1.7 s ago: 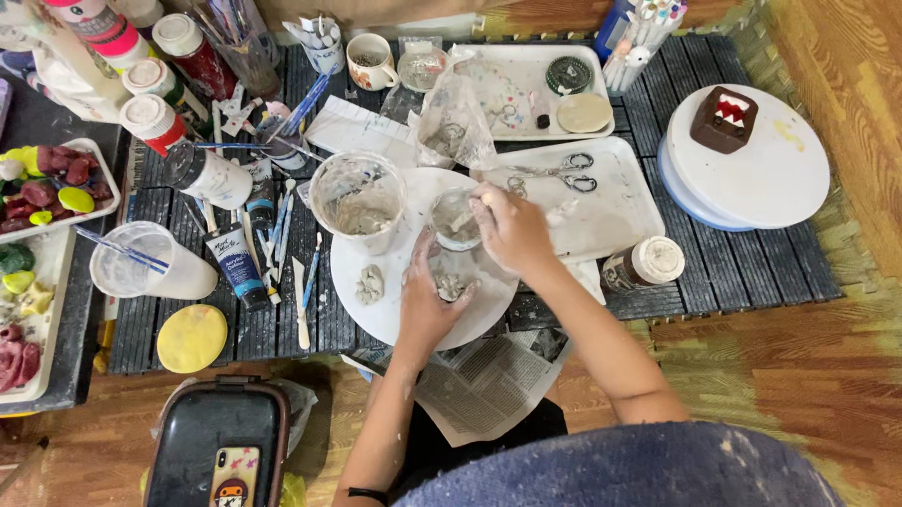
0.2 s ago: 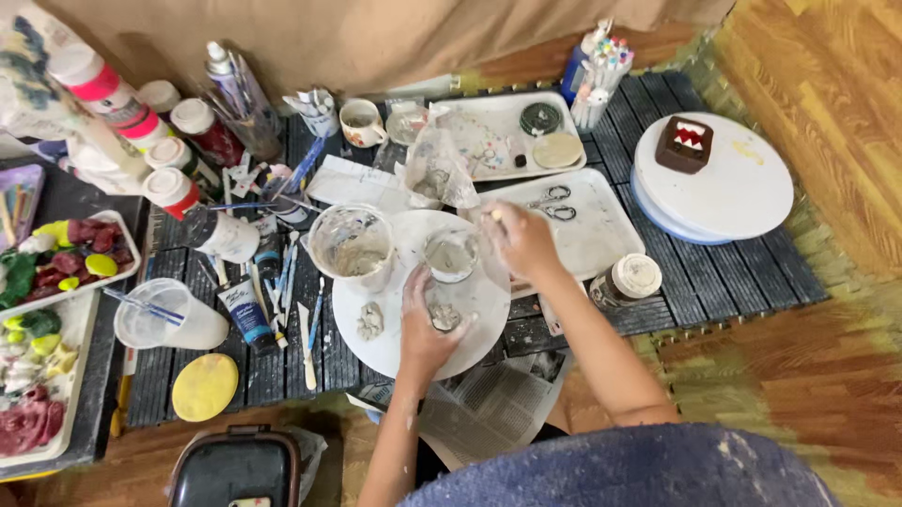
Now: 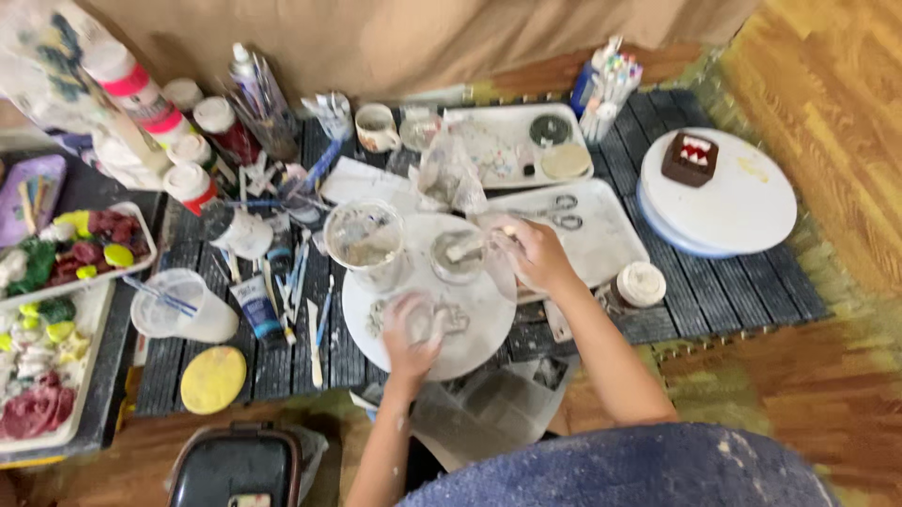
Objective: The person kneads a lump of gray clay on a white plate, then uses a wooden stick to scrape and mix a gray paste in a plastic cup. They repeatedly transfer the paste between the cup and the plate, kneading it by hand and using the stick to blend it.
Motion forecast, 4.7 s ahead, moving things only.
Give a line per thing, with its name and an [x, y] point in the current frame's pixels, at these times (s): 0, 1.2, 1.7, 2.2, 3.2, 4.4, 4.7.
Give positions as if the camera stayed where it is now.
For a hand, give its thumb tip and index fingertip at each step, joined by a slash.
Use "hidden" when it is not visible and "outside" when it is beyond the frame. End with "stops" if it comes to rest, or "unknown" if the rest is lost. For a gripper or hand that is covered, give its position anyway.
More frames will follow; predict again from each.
wooden stick: [482, 245] [531, 261] [453, 261] [426, 242] hidden hidden [443, 244]
tall clear plastic cup of gray paste: [366, 241] [392, 232] [402, 254] [406, 263] [408, 252] [395, 238] [394, 237]
left hand: [441, 313]/[416, 289] [402, 218]/[364, 188] [401, 246]/[371, 224] [411, 245]/[394, 233] [404, 239]/[389, 234] [410, 251]/[414, 253] [404, 245]/[416, 247]
right hand: [491, 239]/[487, 232] [583, 282]/[584, 268] [483, 276]/[481, 269] [436, 265]/[435, 256] [444, 264]/[444, 260] [448, 262]/[448, 257] [456, 261]/[443, 257]

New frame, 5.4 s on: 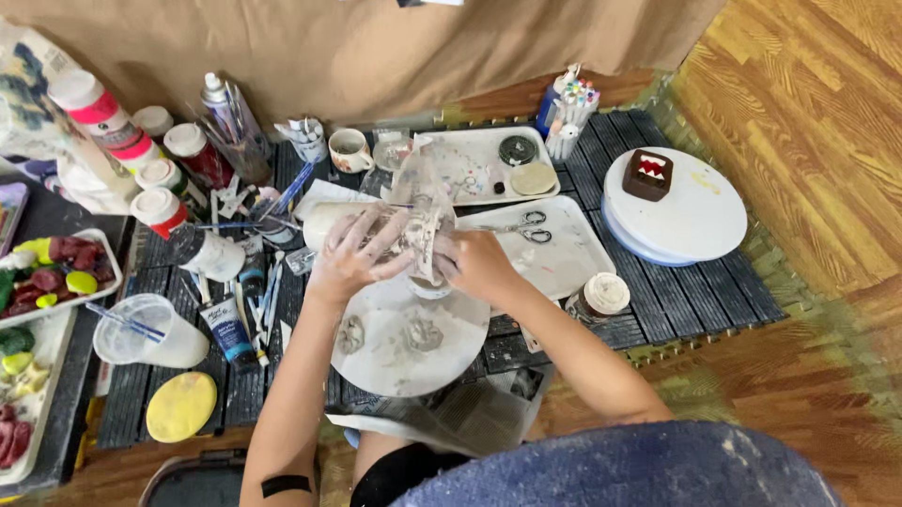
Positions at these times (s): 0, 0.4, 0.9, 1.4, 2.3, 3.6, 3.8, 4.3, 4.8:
wooden stick: hidden hidden hidden [373, 269] [444, 243] [495, 277] [482, 285] [498, 293] [503, 303]
tall clear plastic cup of gray paste: [376, 237] [381, 241] [357, 259] [333, 262] [341, 260] [353, 259] [355, 258] [360, 243] [360, 243]
small white jar of gray paste: [430, 286] [430, 286] [430, 286] [430, 286] [430, 286] [430, 286] [430, 286] [442, 271] [454, 276]
left hand: [394, 251]/[420, 253] [400, 257]/[424, 255] [378, 269]/[387, 268] [361, 272]/[369, 274] [354, 271]/[362, 269] [387, 303]/[327, 253] [388, 301]/[327, 252] [465, 317]/[428, 267] [470, 306]/[433, 230]
right hand: [436, 266]/[435, 257] [444, 250]/[436, 236] [415, 267]/[406, 262] [403, 271]/[392, 257] [484, 250]/[469, 237] [519, 292]/[514, 279] [512, 302]/[505, 288] [530, 313]/[513, 294] [535, 322]/[521, 302]

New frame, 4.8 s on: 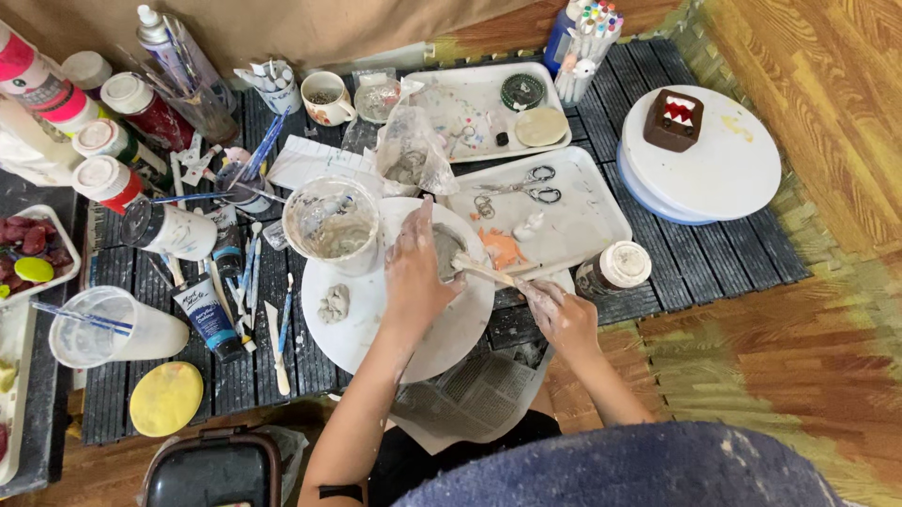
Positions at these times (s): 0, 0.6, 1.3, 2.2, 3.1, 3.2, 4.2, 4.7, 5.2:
wooden stick: [499, 277] [504, 281] [524, 279] [516, 287] [518, 258] [509, 255] [487, 267] [510, 252] [510, 248]
tall clear plastic cup of gray paste: [334, 225] [334, 225] [334, 225] [334, 225] [334, 225] [334, 225] [334, 225] [334, 225] [367, 257]
left hand: [463, 282]/[421, 198] [465, 281]/[434, 198] [452, 292]/[439, 205] [464, 282]/[437, 202] [468, 291]/[429, 211] [466, 293]/[418, 213] [461, 298]/[410, 215] [343, 287]/[294, 263] [375, 254]/[346, 206]
right hand: [533, 298]/[519, 278] [545, 309]/[528, 290] [561, 304]/[557, 286] [537, 311]/[531, 288] [542, 285]/[536, 267] [548, 279]/[540, 260] [523, 290]/[518, 274] [537, 285]/[534, 265] [543, 276]/[540, 257]

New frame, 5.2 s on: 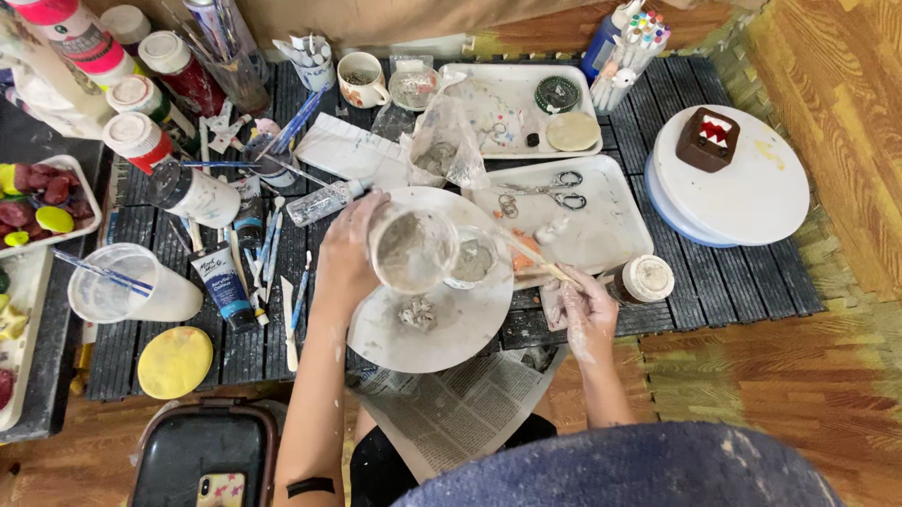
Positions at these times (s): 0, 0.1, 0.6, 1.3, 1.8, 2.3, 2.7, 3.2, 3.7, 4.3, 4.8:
wooden stick: [533, 255] [536, 257] [518, 256] [535, 224] [480, 230] [432, 206] [470, 188] [503, 246] [515, 239] stops
tall clear plastic cup of gray paste: [406, 246] [400, 247] [382, 249] [361, 205] [405, 236] [391, 229] [400, 231] stops
round yellow sponge: [175, 362] [175, 362] [175, 362] [175, 362] [175, 362] [175, 362] [175, 362] [170, 358] [184, 378] [181, 302] [101, 322]
plastic cup of cloudy water: [131, 286] [131, 286] [131, 286] [131, 286] [131, 286] [131, 286] [131, 286] [131, 286] [131, 286] [131, 286] [136, 318]
left hand: [400, 245]/[380, 195] [396, 241]/[373, 196] [384, 230]/[345, 197] [410, 230]/[328, 176] [417, 292]/[382, 192] [413, 276]/[359, 195] [292, 322]/[253, 293] [211, 365]/[141, 365] [137, 399]/[162, 390] [114, 335]/[12, 355] [178, 317]/[26, 333]
right hand: [563, 286]/[561, 267] [562, 285]/[558, 268] [550, 278]/[544, 260] [559, 253]/[555, 234] [519, 244]/[519, 227] [422, 221]/[417, 213] [510, 196]/[494, 187] [534, 234]/[527, 235] [440, 320]/[442, 310] [192, 297]/[192, 271] [129, 303]/[93, 298]

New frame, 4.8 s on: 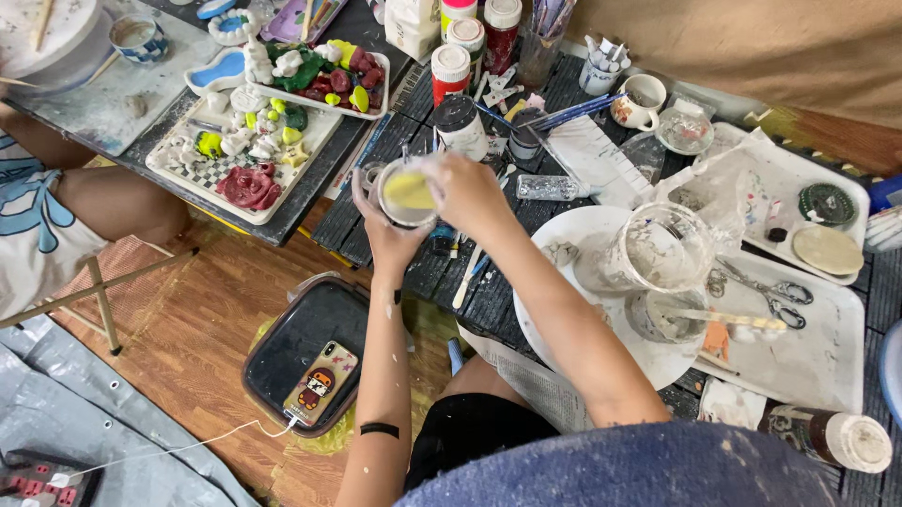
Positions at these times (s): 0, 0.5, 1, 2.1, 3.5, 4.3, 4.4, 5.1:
round yellow sponge: [409, 190] [406, 207] [411, 182] [529, 143] [816, 237] outside [881, 318] outside
left hand: [440, 215]/[360, 170] [447, 222]/[371, 182] [442, 217]/[357, 184] [430, 193]/[394, 156] [578, 264]/[581, 250] [589, 300]/[581, 266] [589, 299]/[578, 265] [598, 304]/[588, 272]
right hand: [426, 187]/[411, 170] [419, 200]/[415, 196] [414, 182]/[414, 166] [500, 123]/[514, 102] [776, 149]/[763, 141] [825, 286]/outside [814, 291]/[874, 285] [886, 215]/[855, 208]

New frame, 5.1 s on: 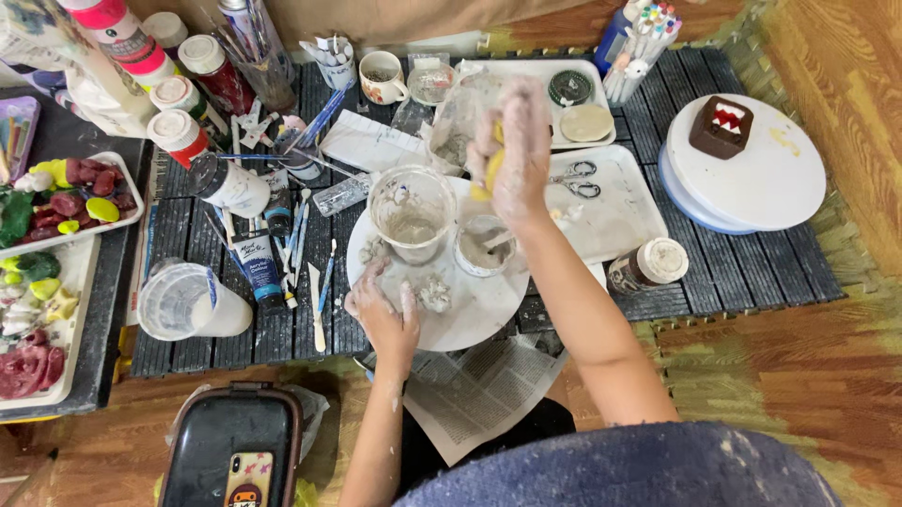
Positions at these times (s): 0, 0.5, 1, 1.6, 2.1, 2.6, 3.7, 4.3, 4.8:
tall clear plastic cup of gray paste: [413, 214] [413, 214] [413, 214] [400, 191] [403, 173] [394, 187] [398, 201] stops
round yellow sponge: [492, 162] [410, 141] [415, 192] [488, 137] [503, 125] [462, 146] [310, 241] [302, 240] [302, 240]
larger lump of gray clay: [434, 294] [434, 294] [434, 294] [434, 294] [434, 294] [434, 294] [419, 294] [397, 297] [263, 326]
smaller lump of gray clay: [375, 253] [375, 253] [375, 253] [375, 253] [375, 253] [375, 253] [375, 253] [375, 253] [367, 236]
left hand: [408, 285]/[383, 262] [412, 284]/[387, 264] [420, 288]/[386, 262] [437, 215]/[352, 155] [441, 199]/[362, 147] [436, 223]/[363, 168] [313, 257]/[277, 232] [382, 286]/[385, 261] [277, 308]/[268, 324]
right hand: [515, 101]/[499, 105] [407, 87]/[395, 103] [396, 111]/[378, 111] [487, 135]/[527, 77] [503, 120]/[529, 76] [461, 144]/[485, 96] [402, 300]/[407, 283] [408, 316]/[404, 294] [361, 267]/[346, 242]

